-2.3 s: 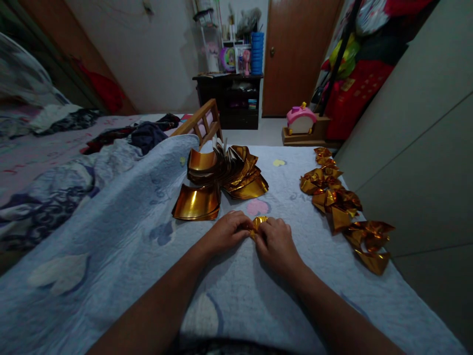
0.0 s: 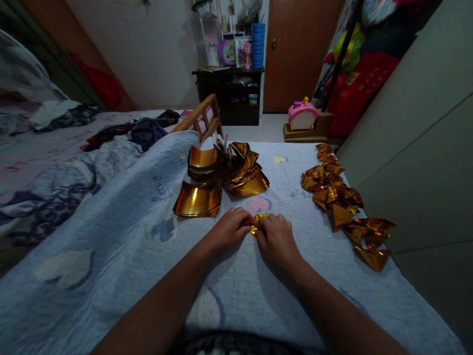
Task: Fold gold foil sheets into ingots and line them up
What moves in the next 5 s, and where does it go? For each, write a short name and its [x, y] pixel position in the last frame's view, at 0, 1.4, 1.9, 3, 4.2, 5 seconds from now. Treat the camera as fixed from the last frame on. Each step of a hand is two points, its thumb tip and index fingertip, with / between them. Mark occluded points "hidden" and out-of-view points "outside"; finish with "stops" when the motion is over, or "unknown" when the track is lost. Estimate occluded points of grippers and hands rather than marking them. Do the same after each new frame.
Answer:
left hand: [250, 228]/[254, 227] [251, 228]/[254, 227] [251, 228]/[255, 227] [249, 228]/[254, 227] [254, 231]/[252, 222] [255, 219]/[257, 217]
right hand: [257, 229]/[256, 228] [253, 229]/[256, 227] [261, 235]/[257, 226] [266, 245]/[256, 247] [274, 222]/[275, 225] [267, 232]/[261, 208]

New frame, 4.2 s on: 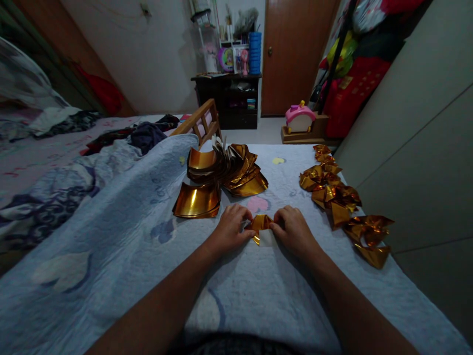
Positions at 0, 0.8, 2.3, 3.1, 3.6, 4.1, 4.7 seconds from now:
left hand: [254, 232]/[252, 223] [254, 219]/[256, 218] [256, 223]/[262, 221] [253, 240]/[260, 236] [259, 239]/[259, 239] stops
right hand: [273, 223]/[274, 225] [266, 232]/[260, 208] [261, 223]/[253, 222] [271, 247]/[264, 243] [269, 240]/[265, 239] [275, 228]/[274, 229] [277, 232]/[271, 235]

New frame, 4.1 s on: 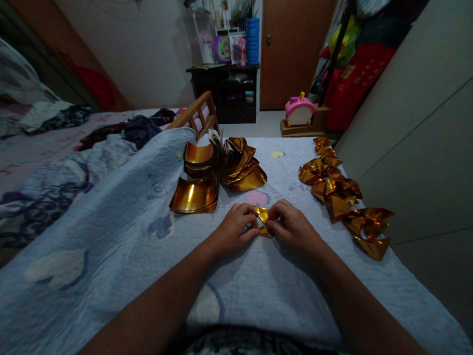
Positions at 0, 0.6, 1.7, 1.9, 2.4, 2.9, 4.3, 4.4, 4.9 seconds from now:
left hand: [258, 231]/[257, 232] [257, 230]/[257, 233] [256, 228]/[256, 231] [256, 228]/[257, 231] [257, 229]/[257, 230] [256, 229]/[257, 229] [250, 220]/[254, 222] stops
right hand: [274, 222]/[273, 223] [276, 226]/[270, 229] [272, 223]/[268, 228] [265, 228]/[266, 228] [261, 228]/[263, 226] [259, 229]/[259, 224] [273, 222]/[266, 226] stops

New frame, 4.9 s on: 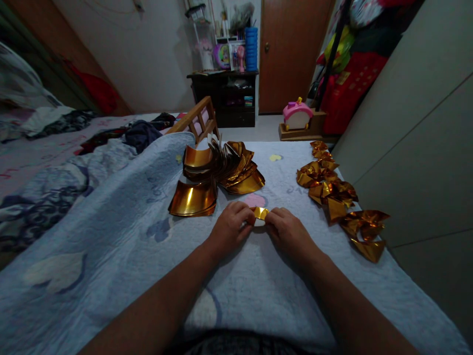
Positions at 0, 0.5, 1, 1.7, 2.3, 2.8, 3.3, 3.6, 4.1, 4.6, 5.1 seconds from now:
small folded gold foil sheet: [259, 215] [259, 215] [259, 215] [258, 217] [258, 218] [259, 217] [260, 217] [264, 219] [267, 220] [268, 221] [260, 214]
left hand: [250, 224]/[253, 223] [251, 223]/[254, 225] [253, 220]/[253, 223] [254, 221]/[251, 224] [251, 219]/[247, 219] [252, 219]/[249, 221] [255, 218]/[250, 229] [258, 220]/[251, 232] [258, 222]/[250, 234] [260, 225]/[252, 236] [252, 215]/[249, 227]
right hand: [269, 224]/[263, 225] [270, 222]/[265, 226] [270, 222]/[266, 224] [268, 219]/[266, 222] [269, 216]/[267, 217] [268, 217]/[266, 218] [267, 218]/[267, 219] [261, 226]/[263, 228] [261, 228]/[261, 228] [260, 228]/[263, 231] [268, 221]/[274, 226]

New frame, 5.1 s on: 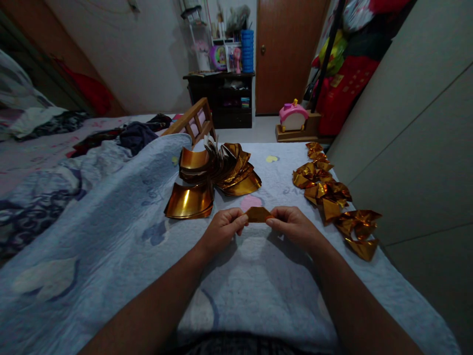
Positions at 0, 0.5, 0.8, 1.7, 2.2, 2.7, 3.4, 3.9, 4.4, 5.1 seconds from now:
left hand: [249, 216]/[246, 228] [247, 214]/[245, 225] [248, 214]/[246, 225] [257, 228]/[255, 226] [246, 213]/[244, 225] [247, 214]/[245, 225] [247, 214]/[245, 209] [247, 213]/[245, 209] [246, 212]/[245, 205] [249, 219]/[252, 214]
right hand: [264, 222]/[270, 227] [268, 218]/[264, 223] [266, 222]/[264, 217] [257, 224]/[256, 224] [269, 215]/[274, 223] [264, 214]/[268, 222] [262, 217]/[262, 211] [260, 221]/[260, 212] [260, 220]/[259, 207] [262, 215]/[261, 211]

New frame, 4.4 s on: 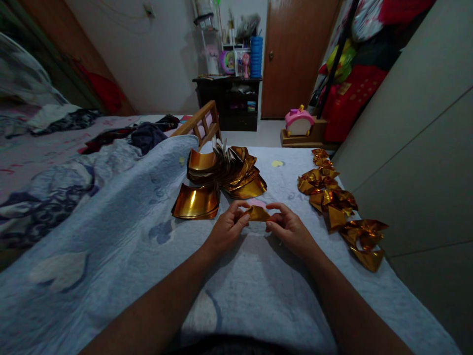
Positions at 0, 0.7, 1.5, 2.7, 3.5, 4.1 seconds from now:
small folded gold foil sheet: [257, 214] [259, 219] [256, 218] [258, 224] stops
left hand: [251, 216]/[250, 208] [254, 222]/[257, 217] [256, 223]/[256, 217] [251, 227]/[256, 225] [252, 225]/[257, 226] [253, 229]/[260, 223]
right hand: [265, 224]/[264, 211] [267, 220]/[266, 216] [263, 223]/[263, 215] [270, 228]/[264, 226] [267, 230]/[264, 228] [268, 230]/[269, 231]

